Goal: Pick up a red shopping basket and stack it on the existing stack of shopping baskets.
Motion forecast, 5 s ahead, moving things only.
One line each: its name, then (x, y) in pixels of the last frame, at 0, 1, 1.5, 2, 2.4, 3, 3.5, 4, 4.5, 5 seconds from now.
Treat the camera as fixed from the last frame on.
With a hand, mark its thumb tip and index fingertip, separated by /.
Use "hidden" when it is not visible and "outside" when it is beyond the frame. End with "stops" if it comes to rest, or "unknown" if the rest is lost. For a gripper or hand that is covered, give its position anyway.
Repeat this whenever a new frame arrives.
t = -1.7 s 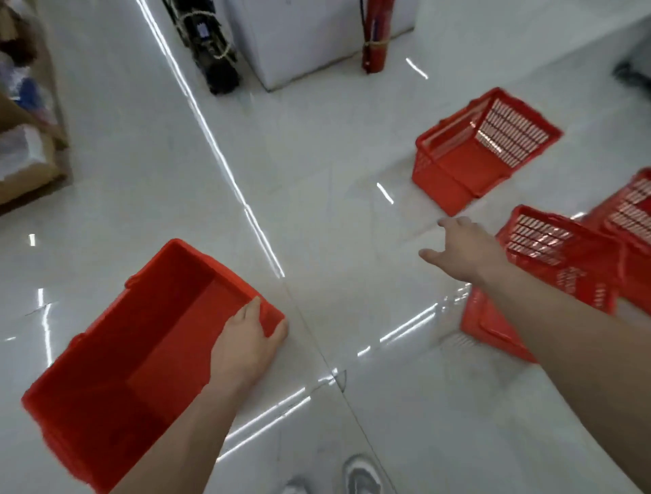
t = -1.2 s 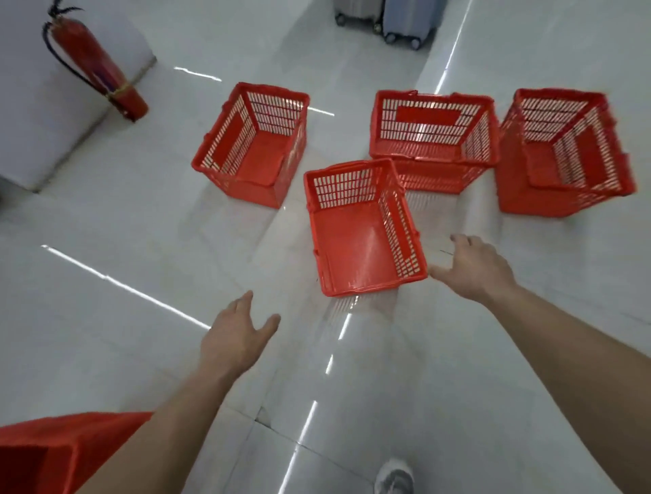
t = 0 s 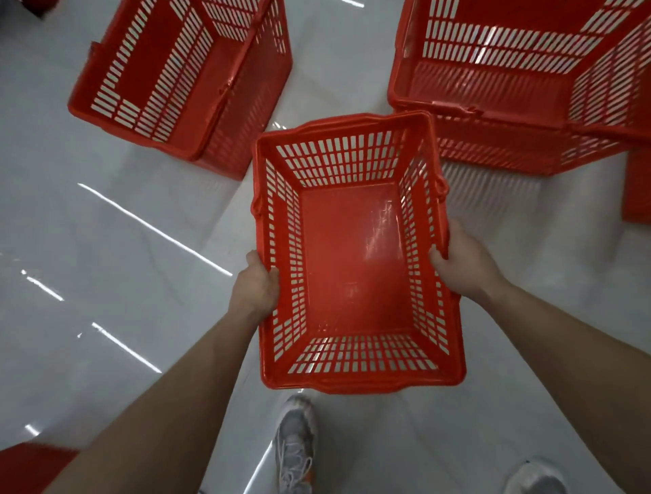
red shopping basket: (356, 255) outside hidden hidden hidden outside outside stops
left hand: (281, 260)/(265, 255) outside unknown
right hand: (427, 249)/(436, 228) outside unknown

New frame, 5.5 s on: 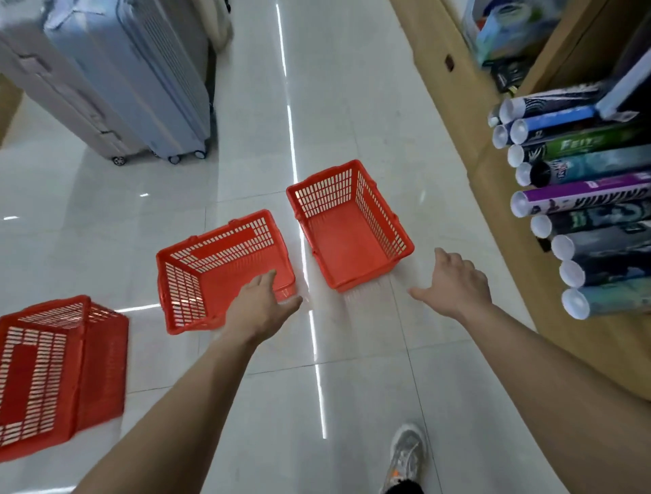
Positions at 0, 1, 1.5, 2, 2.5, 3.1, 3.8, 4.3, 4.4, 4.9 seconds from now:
red shopping basket: (349, 225) (350, 246) (358, 212) (310, 198) (169, 369) outside hidden hidden hidden hidden
left hand: (299, 295)/(271, 267) (313, 237)/(304, 235) (310, 210)/(302, 207) (249, 210)/(232, 207) outside unknown
right hand: (407, 288)/(440, 254) (379, 212)/(382, 202) (383, 167)/(384, 160) (341, 131)/(338, 122) (156, 297)/(150, 284) outside unknown

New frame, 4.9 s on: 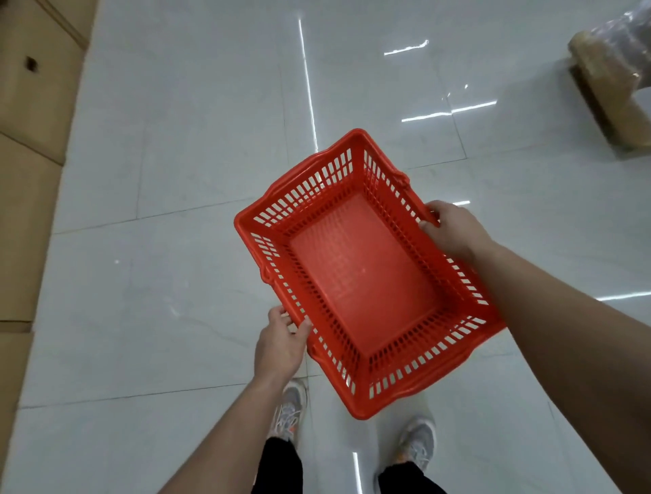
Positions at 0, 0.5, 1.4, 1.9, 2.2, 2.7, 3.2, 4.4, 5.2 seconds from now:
red shopping basket: (366, 273) (386, 277) (386, 277) hidden hidden hidden hidden hidden hidden
red shopping basket: outside outside outside outside outside outside outside (392, 239) (357, 276)
left hand: (311, 317)/(290, 308) (389, 271)/(367, 235) outside outside outside outside outside (269, 265)/(262, 257) (301, 325)/(298, 336)
right hand: (420, 220)/(422, 211) (525, 259)/(570, 233) outside outside outside outside outside (532, 241)/(575, 191) (410, 212)/(403, 183)

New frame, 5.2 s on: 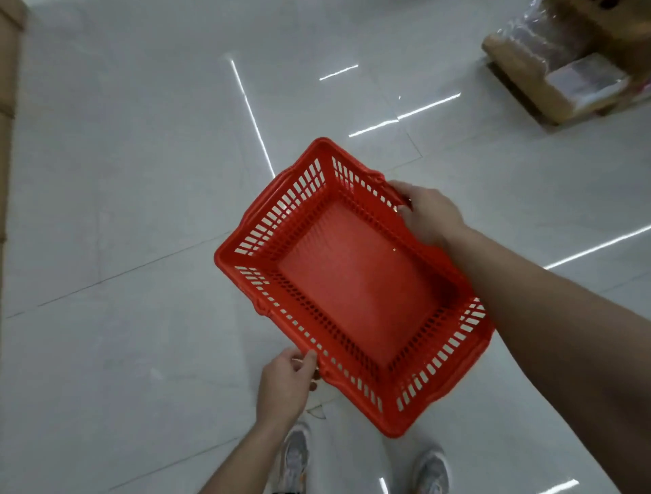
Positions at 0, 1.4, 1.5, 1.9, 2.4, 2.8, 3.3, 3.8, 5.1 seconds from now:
red shopping basket: (356, 285) (391, 240) (391, 240) (391, 240) (391, 240) (391, 240) (391, 240) (391, 240) hidden
red shopping basket: outside outside outside outside outside outside outside outside (382, 237)
left hand: (316, 348)/(314, 361) outside outside outside outside outside outside outside (264, 174)/(261, 143)
right hand: (398, 209)/(385, 183) outside outside outside outside outside outside outside (507, 337)/(526, 331)

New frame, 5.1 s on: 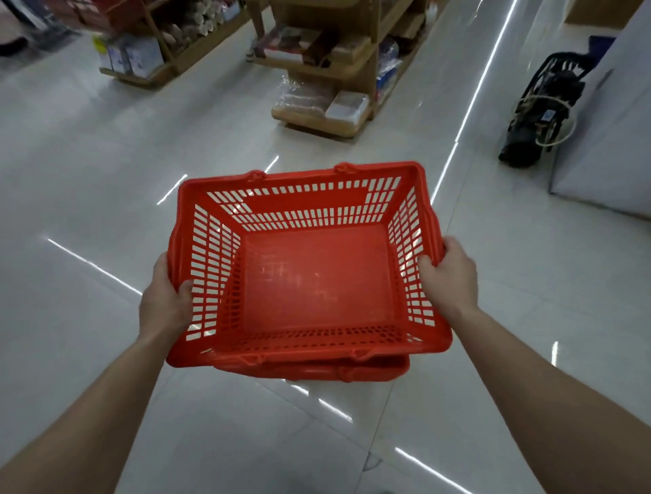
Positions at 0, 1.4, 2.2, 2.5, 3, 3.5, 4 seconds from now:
red shopping basket: (308, 267) (309, 305) (467, 272) (567, 252) outside outside outside
stack of red shopping baskets: (315, 367) (307, 309) (466, 277) (567, 256) outside outside outside
left hand: (192, 275)/(173, 255) (234, 346)/(217, 328) (409, 302)/(378, 263) (507, 269)/(475, 235) (601, 197)/(566, 170) outside/(635, 138) outside
right hand: (424, 252)/(429, 243) (379, 342)/(408, 318) (530, 323)/(582, 321) (634, 307)/outside outside outside outside

